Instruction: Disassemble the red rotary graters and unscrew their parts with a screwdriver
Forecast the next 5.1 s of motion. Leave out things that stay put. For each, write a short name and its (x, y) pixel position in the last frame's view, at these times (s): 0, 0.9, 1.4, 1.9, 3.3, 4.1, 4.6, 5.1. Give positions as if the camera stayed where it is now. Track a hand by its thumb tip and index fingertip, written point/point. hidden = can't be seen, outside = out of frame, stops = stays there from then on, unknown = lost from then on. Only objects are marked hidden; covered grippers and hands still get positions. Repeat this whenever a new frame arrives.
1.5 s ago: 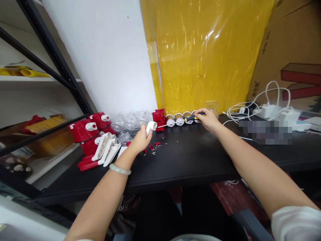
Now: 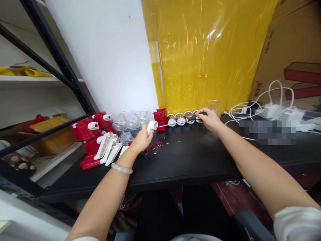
black and yellow screwdriver: (185, 119) (185, 119) (185, 119) (185, 119) (184, 123) (181, 131) (180, 136) (179, 137)
right hand: (195, 115)/(197, 115) (196, 114)/(198, 113) (196, 115)/(197, 114) (196, 114)/(198, 113) (193, 119)/(194, 119) (166, 131)/(167, 131) (159, 131)/(159, 129) (161, 131)/(161, 130)

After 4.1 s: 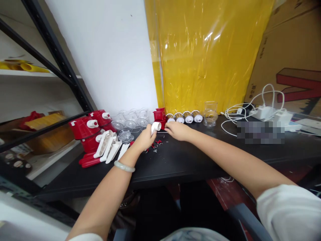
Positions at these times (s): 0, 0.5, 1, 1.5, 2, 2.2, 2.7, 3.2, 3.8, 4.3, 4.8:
white plastic crank handle: (154, 129) (155, 128) (155, 129) (153, 129) (147, 129) (143, 126) (140, 124) stops
black and yellow screwdriver: (181, 130) (179, 135) (179, 136) (179, 137) (179, 137) (175, 138) (181, 115) (174, 122) stops
left hand: (156, 133)/(154, 131) (157, 133)/(154, 131) (158, 133)/(155, 132) (156, 132)/(153, 131) (151, 127)/(149, 126) (145, 123)/(143, 123) (143, 122)/(140, 123) (146, 123)/(143, 123) stops
right hand: (167, 130)/(167, 130) (160, 130)/(159, 129) (161, 130)/(161, 129) (162, 132)/(162, 132) (175, 139)/(177, 133) (186, 144)/(188, 140) (191, 119)/(192, 120) (186, 127)/(186, 124) (185, 127)/(183, 124) (192, 114)/(191, 126) (189, 119)/(190, 121)

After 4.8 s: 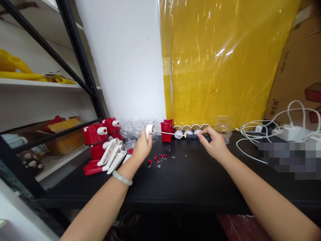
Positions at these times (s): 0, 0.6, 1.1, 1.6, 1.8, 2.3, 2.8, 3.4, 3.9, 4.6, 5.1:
white plastic crank handle: (148, 133) (150, 133) (156, 137) (153, 135) (156, 138) (153, 137) (156, 139) stops
black and yellow screwdriver: (183, 135) (185, 133) (189, 132) (186, 131) (189, 133) (186, 133) (189, 134) (189, 134) (188, 133) (187, 137) (190, 135)
left hand: (151, 136)/(149, 134) (153, 137)/(151, 134) (157, 140)/(155, 139) (154, 139)/(152, 137) (157, 141)/(155, 139) (156, 141)/(154, 139) (157, 143)/(155, 141) (157, 143)/(155, 141) (156, 141)/(153, 139) (155, 141)/(152, 138) (156, 143)/(154, 141)
right hand: (198, 134)/(200, 136) (202, 131)/(203, 133) (214, 121)/(204, 129) (201, 133)/(204, 126) (209, 123)/(205, 130) (202, 133)/(201, 129) (205, 127)/(207, 133) (207, 124)/(209, 136) (209, 122)/(204, 130) (204, 126)/(204, 136) (210, 122)/(203, 131)

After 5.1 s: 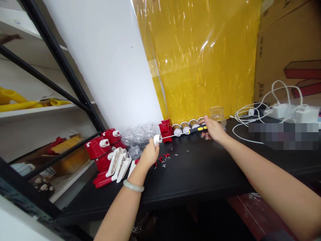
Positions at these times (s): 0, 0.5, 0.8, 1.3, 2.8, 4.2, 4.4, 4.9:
white plastic crank handle: (156, 141) (156, 141) (155, 141) (156, 141) (157, 140) (161, 142) (163, 142) (164, 142)
black and yellow screwdriver: (187, 132) (186, 131) (185, 129) (185, 129) (188, 127) (187, 142) stops
left hand: (158, 144)/(155, 143) (158, 145)/(156, 143) (158, 144)/(155, 143) (159, 144)/(156, 143) (161, 142)/(158, 142) (164, 145)/(163, 142) stops
right hand: (203, 117)/(199, 125) (203, 117)/(201, 125) (199, 125)/(200, 118) (200, 124)/(202, 118) (202, 121)/(202, 117) (168, 141)/(166, 142) (168, 142)/(167, 141) (169, 142)/(170, 142)

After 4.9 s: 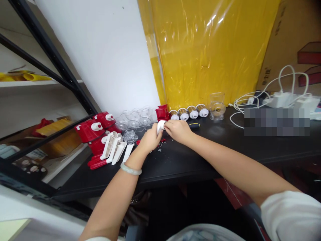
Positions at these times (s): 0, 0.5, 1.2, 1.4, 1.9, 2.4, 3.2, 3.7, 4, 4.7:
white plastic crank handle: (160, 127) (161, 128) (161, 128) (159, 127) (161, 127) (161, 125) (161, 122) (148, 123) (148, 124) (144, 123)
black and yellow screwdriver: (185, 127) (185, 127) (185, 127) (185, 127) (185, 127) (185, 127) (185, 127) (181, 127) (181, 128) (182, 112)
left hand: (162, 132)/(160, 129) (163, 131)/(161, 129) (164, 131)/(163, 130) (163, 131)/(161, 129) (164, 130)/(163, 128) (164, 129)/(162, 126) (163, 128)/(159, 121) (152, 123)/(150, 124) (151, 122)/(151, 126) (148, 123)/(146, 123)
right hand: (166, 127)/(166, 128) (167, 127)/(166, 128) (166, 128)/(166, 128) (167, 127)/(164, 127) (165, 123)/(165, 125) (166, 122)/(165, 125) (165, 123)/(165, 126) (183, 127)/(186, 124) (187, 129)/(189, 127) (190, 114)/(194, 112)

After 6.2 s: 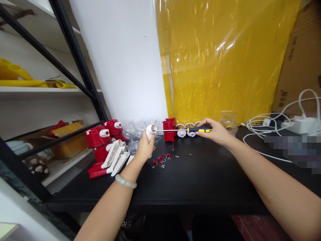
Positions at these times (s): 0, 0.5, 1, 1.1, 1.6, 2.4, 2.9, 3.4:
right hand: (196, 133)/(199, 128) (199, 120)/(197, 127) (191, 133)/(192, 133) (191, 131)/(196, 139) (190, 135)/(192, 133) (193, 128)/(194, 133) stops

